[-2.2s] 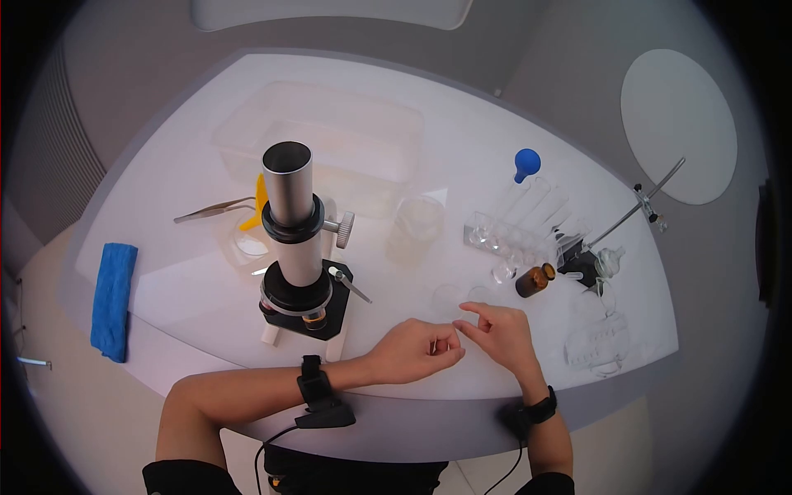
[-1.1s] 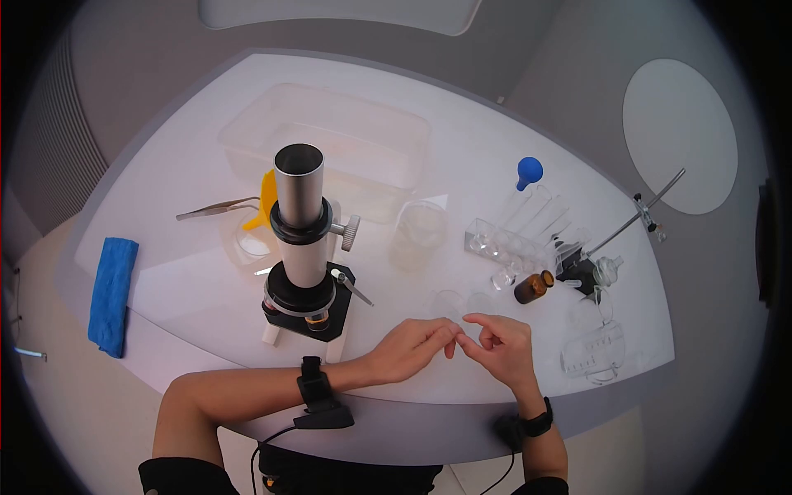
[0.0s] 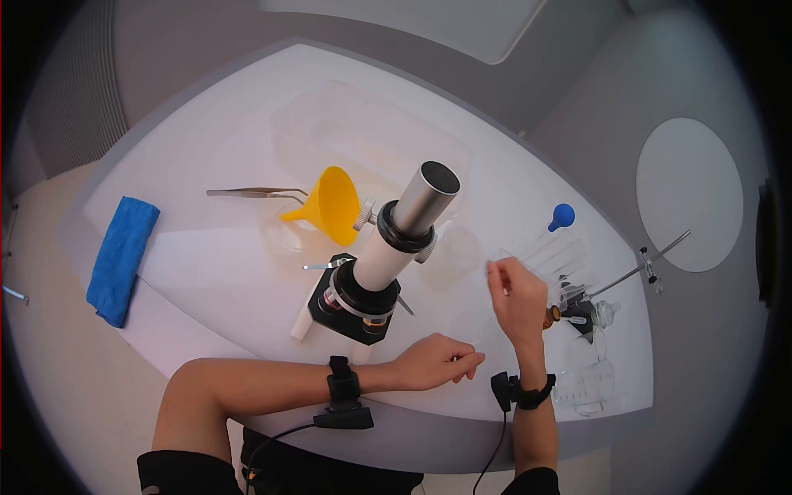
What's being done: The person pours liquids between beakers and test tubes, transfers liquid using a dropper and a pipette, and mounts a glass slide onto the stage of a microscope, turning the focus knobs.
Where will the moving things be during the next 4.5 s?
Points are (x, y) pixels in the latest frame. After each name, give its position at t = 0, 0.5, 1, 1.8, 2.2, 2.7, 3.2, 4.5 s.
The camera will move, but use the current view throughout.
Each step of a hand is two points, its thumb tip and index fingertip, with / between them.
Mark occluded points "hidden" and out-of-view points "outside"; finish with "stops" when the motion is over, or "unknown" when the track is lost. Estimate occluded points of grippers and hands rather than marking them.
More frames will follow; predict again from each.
right hand: (492, 265)/(498, 274) (507, 274)/(508, 286) (521, 329)/(517, 339) (501, 337)/(497, 347) (492, 340)/(492, 346) (519, 339)/(522, 341) (506, 357)/(517, 346) (496, 352)/(512, 324)

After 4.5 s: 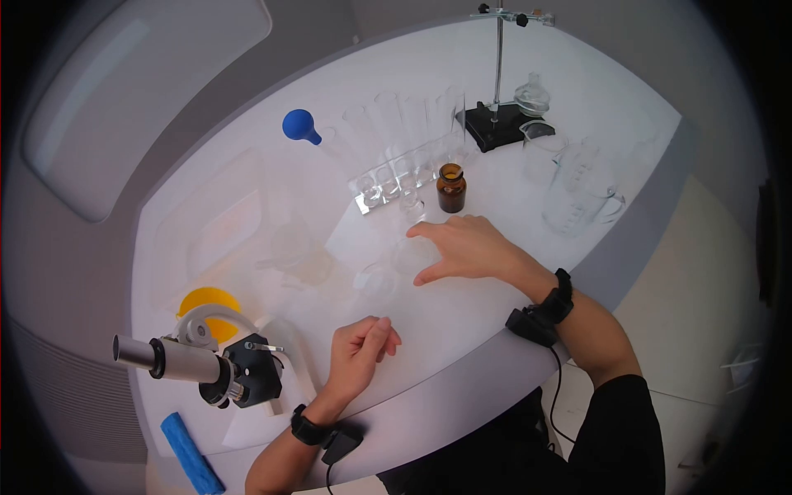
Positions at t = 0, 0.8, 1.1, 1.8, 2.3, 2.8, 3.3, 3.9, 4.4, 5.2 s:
clear glass stopper: (413, 208) (413, 208) (414, 204) (453, 222) (534, 244) (630, 157) (616, 159) (614, 160) (609, 172) (478, 231)
left hand: (385, 319)/(398, 343) (387, 320)/(398, 345) (384, 318)/(397, 346) (381, 329)/(396, 349) stops
right hand: (421, 280)/(420, 233) (416, 222)/(425, 195) (413, 224)/(424, 199) (448, 246)/(458, 216) (520, 262)/(526, 241) (624, 178)/(626, 154) (632, 169)/(611, 147) (626, 165)/(608, 143) (592, 187)/(593, 159) (463, 254)/(458, 230)

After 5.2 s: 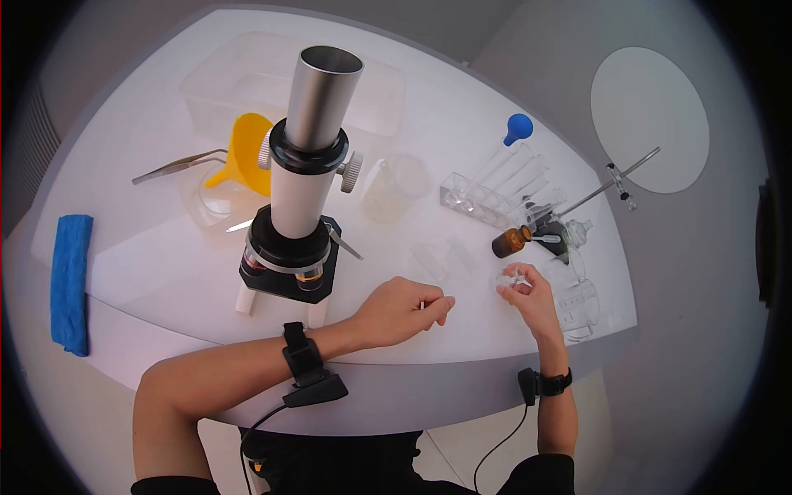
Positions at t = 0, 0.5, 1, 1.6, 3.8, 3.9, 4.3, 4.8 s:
clear glass stopper: (511, 283) (498, 255) (494, 245) stops
brown glass bottle with dropper: (510, 243) (510, 243) (510, 243) (510, 243) (536, 244) (537, 244) (541, 251) (529, 249)
right hand: (502, 291)/(508, 273) (497, 275)/(507, 266) (508, 244)/(517, 259) (490, 265)/(500, 283) (548, 239)/(546, 232) (550, 240)/(547, 232) (557, 244)/(549, 232) (535, 243)/(535, 237)

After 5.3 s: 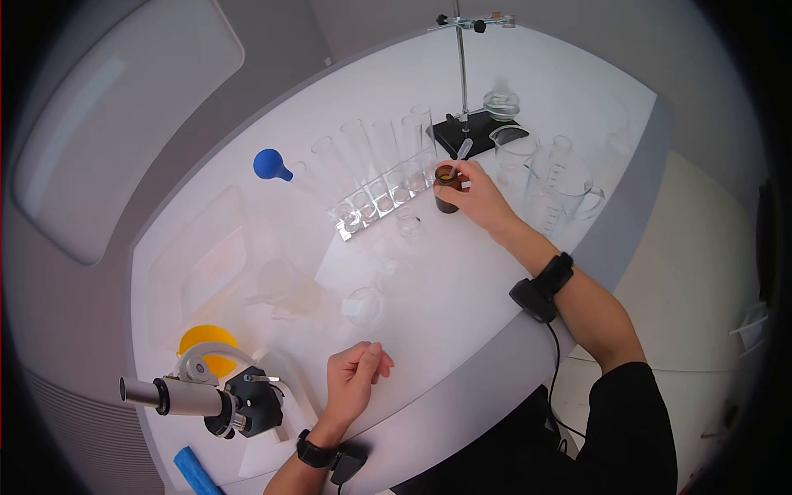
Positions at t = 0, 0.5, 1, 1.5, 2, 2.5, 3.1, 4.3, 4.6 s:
glass measuring jug with handle: (559, 200) (559, 200) (559, 200) (559, 200) (548, 199) (544, 169) (389, 117) (364, 118) (364, 118)
right hand: (438, 189)/(440, 171) (436, 190)/(444, 170) (440, 189)/(448, 161) (503, 220)/(503, 184) (599, 179)/(594, 192) (600, 106)/(617, 142) (382, 33)/(431, 43) (322, 62)/(367, 49) (320, 62)/(364, 49)

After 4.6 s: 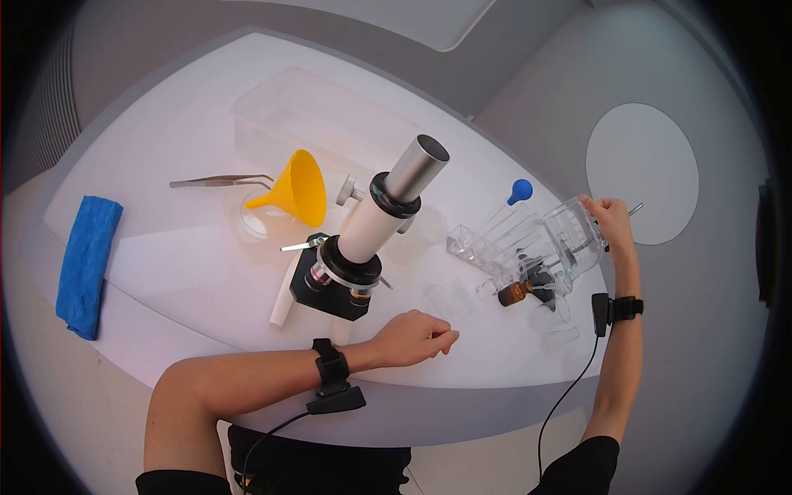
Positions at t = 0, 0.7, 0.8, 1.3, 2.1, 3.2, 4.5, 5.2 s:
glass measuring jug with handle: (570, 236) (570, 237) (570, 237) (568, 226) (563, 221) (565, 215) (562, 193) (569, 206)
right hand: (584, 196)/(598, 217) (584, 196)/(600, 218) (584, 197)/(600, 218) (593, 192)/(603, 217) (572, 180)/(590, 201) (564, 173)/(584, 189) (542, 173)/(565, 170) (573, 170)/(597, 186)

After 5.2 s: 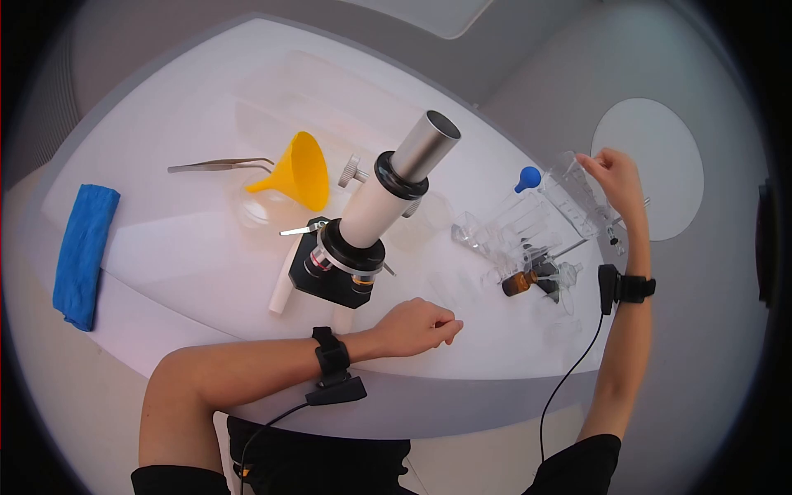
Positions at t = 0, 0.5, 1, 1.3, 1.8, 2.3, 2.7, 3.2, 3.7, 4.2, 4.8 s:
glass measuring jug with handle: (577, 197) (580, 323) (554, 327) (548, 316) stops
right hand: (583, 160)/(606, 178) (619, 319)/(610, 336) (580, 340)/(572, 354) (572, 337)/(563, 349) (584, 317)/(565, 332) (508, 293)/(508, 312) (495, 300)/(504, 319) (498, 296)/(505, 316) (500, 294)/(501, 312) (497, 297)/(503, 316) (494, 298)/(503, 317)

